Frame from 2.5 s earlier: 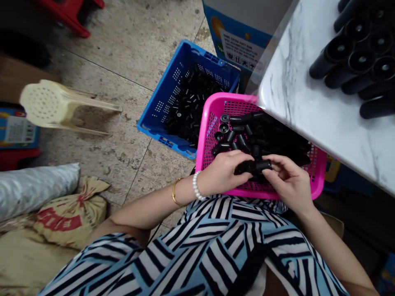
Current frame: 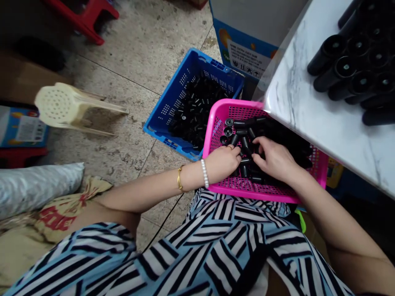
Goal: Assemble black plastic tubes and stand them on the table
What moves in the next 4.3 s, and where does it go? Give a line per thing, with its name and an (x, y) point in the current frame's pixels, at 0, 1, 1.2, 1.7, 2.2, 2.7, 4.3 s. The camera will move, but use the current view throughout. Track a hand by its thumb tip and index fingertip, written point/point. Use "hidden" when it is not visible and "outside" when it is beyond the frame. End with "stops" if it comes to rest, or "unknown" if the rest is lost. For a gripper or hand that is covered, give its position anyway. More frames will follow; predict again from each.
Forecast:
black plastic tube: hidden (250, 171) (247, 177) (235, 143) (241, 153) (248, 163) (243, 139)
black plastic tube: hidden hidden hidden hidden (251, 155) (267, 161) (376, 165)
left hand: (236, 161)/(234, 162) (248, 173)/(256, 161) (243, 183)/(252, 159) (246, 141)/(244, 149) (241, 159)/(244, 152) (256, 170)/(262, 157) (256, 146)/(258, 135)
right hand: (255, 156)/(253, 147) (255, 185)/(253, 160) (247, 192)/(245, 163) (241, 148)/(248, 143) (251, 161)/(251, 154) (270, 170)/(266, 151) (357, 175)/outside

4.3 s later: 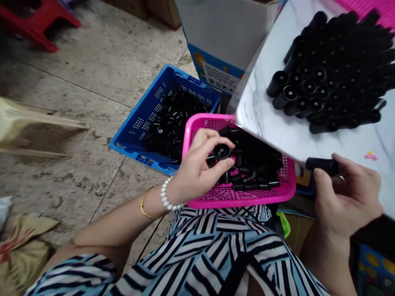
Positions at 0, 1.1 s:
black plastic tube: (220, 152) (289, 116)
left hand: (231, 158)/(232, 149) (234, 170)/(231, 171)
right hand: (312, 175)/(333, 155) (247, 164)/(243, 156)

